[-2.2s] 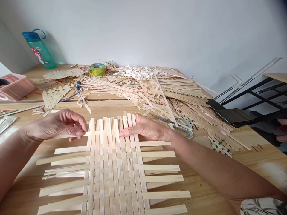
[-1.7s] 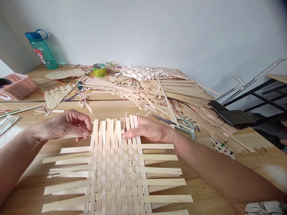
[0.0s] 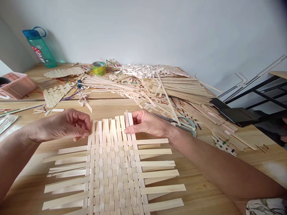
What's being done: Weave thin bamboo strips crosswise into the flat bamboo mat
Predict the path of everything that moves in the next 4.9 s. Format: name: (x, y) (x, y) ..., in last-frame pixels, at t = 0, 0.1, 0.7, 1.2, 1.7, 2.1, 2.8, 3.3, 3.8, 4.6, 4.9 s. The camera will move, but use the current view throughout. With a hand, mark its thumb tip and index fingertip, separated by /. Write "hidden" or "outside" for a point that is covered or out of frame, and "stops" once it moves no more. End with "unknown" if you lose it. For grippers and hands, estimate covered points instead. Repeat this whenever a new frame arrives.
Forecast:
woven bamboo mat: (115, 177) (114, 176) (115, 175) (114, 174) (115, 173) (113, 170) (113, 170) (117, 173) (116, 172) (119, 174) (118, 175)
thin bamboo strip: (90, 133) (89, 133) (89, 132) (89, 132) (92, 131) (90, 130) (91, 131) (95, 132) (98, 131) (107, 132) (112, 132)
left hand: (90, 134)/(86, 137) (90, 135)/(86, 136) (80, 134)/(83, 133) (81, 131)/(83, 132) (87, 131)/(82, 135) (87, 131)/(81, 134) (82, 130)/(83, 130) (83, 133)/(87, 134) (86, 133)/(88, 135) (87, 134)/(85, 137) (89, 133)/(86, 138)
right hand: (124, 133)/(127, 128) (125, 133)/(127, 129) (126, 127)/(124, 127) (127, 128)/(124, 127) (126, 125)/(125, 128) (128, 130)/(127, 129) (129, 130)/(128, 124) (133, 128)/(133, 126) (132, 128)/(133, 127) (135, 130)/(135, 129) (134, 130)/(136, 128)

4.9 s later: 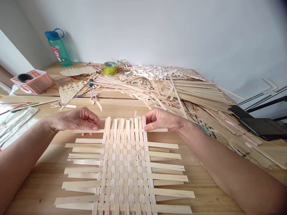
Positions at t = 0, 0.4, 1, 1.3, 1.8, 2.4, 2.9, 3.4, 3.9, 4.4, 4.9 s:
woven bamboo mat: (126, 173) (125, 172) (119, 155) (119, 155) (119, 157) (119, 159) (119, 161) stops
thin bamboo strip: (121, 131) (123, 132) (118, 124) (121, 124) (119, 127) (120, 127) (119, 128) (119, 130) stops
left hand: (100, 130)/(97, 134) (104, 132)/(100, 135) (99, 121)/(97, 126) (105, 126)/(104, 124) (106, 132)/(106, 130) (107, 132)/(107, 130) (108, 133)/(110, 131) (108, 134)/(109, 133) (109, 133)/(111, 133) (111, 134)/(114, 138) (113, 138)/(121, 138)
right hand: (144, 131)/(146, 130) (143, 131)/(144, 131) (144, 122)/(139, 117) (138, 147)/(138, 127) (124, 153)/(130, 126) (121, 143)/(131, 129) (122, 144)/(131, 130) stops

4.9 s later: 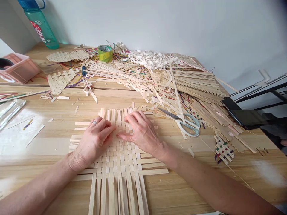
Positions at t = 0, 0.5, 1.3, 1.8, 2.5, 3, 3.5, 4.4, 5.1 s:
woven bamboo mat: (117, 152) (116, 151) (116, 154) (115, 153) (110, 167) (110, 155) stops
thin bamboo strip: (116, 122) (116, 123) (116, 126) (113, 125) (107, 132) (108, 126) stops
left hand: (109, 131)/(116, 131) (106, 130)/(111, 124) (109, 129)/(111, 128) (98, 126)/(98, 119) (87, 129)/(81, 127) (92, 124)/(94, 123) (101, 136)/(104, 134) (108, 130)/(104, 130) (108, 130)/(105, 130)
right hand: (117, 134)/(126, 124) (117, 135)/(127, 124) (116, 135)/(127, 128) (125, 129)/(129, 120) (129, 137)/(131, 128) (123, 131)/(122, 125) (119, 138)/(123, 126) (114, 139)/(124, 128) (114, 138)/(124, 129)

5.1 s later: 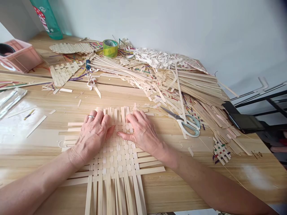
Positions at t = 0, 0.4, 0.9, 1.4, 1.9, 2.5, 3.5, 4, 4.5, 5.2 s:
thin bamboo strip: (112, 123) (109, 120) (108, 117) (109, 118) (109, 119) (109, 120) (106, 123) stops
left hand: (111, 125)/(107, 125) (96, 123)/(99, 124) (88, 123)/(92, 124) (90, 124)/(94, 126) (92, 127)/(94, 128) (93, 128)/(94, 128) (83, 128)/(80, 132) (83, 129)/(77, 133) (85, 129)/(77, 134) (84, 130)/(79, 137)
right hand: (116, 133)/(127, 125) (118, 139)/(117, 127) (101, 133)/(106, 122) (103, 132)/(103, 123) (102, 133)/(102, 124) (102, 133)/(102, 125) (102, 133)/(96, 128) (98, 138)/(96, 127) stops

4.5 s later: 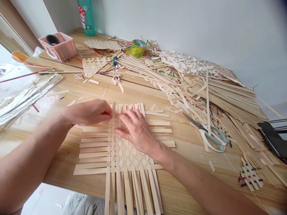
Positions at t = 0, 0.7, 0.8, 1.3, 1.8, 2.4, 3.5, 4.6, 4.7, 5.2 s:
left hand: (107, 118)/(100, 120) (107, 118)/(102, 123) (106, 118)/(102, 123) (108, 118)/(105, 120) (109, 118)/(108, 119) (111, 115)/(109, 121) (104, 118)/(103, 120) stops
right hand: (116, 129)/(116, 119) (116, 129)/(116, 120) (115, 129)/(116, 119) (138, 112)/(132, 111) (125, 124)/(123, 120) (125, 124)/(123, 121) (119, 119)/(111, 118) (111, 111)/(119, 116) (111, 111)/(118, 116) (112, 112)/(118, 118)

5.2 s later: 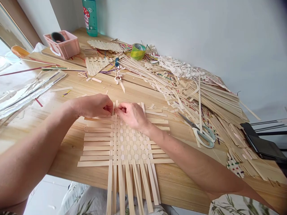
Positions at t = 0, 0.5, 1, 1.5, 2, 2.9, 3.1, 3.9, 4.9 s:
left hand: (107, 115)/(105, 117) (107, 114)/(105, 117) (107, 116)/(106, 117) (108, 114)/(109, 117) (112, 114)/(118, 116) (118, 106)/(112, 112) (118, 107)/(112, 111) (110, 112)/(108, 114) unknown
right hand: (114, 109)/(120, 116) (113, 106)/(119, 113) (117, 105)/(119, 107) (125, 118)/(126, 112) (118, 128)/(120, 116) (119, 128)/(118, 118) (119, 128)/(118, 118) (118, 128)/(118, 116) (137, 119)/(140, 109)

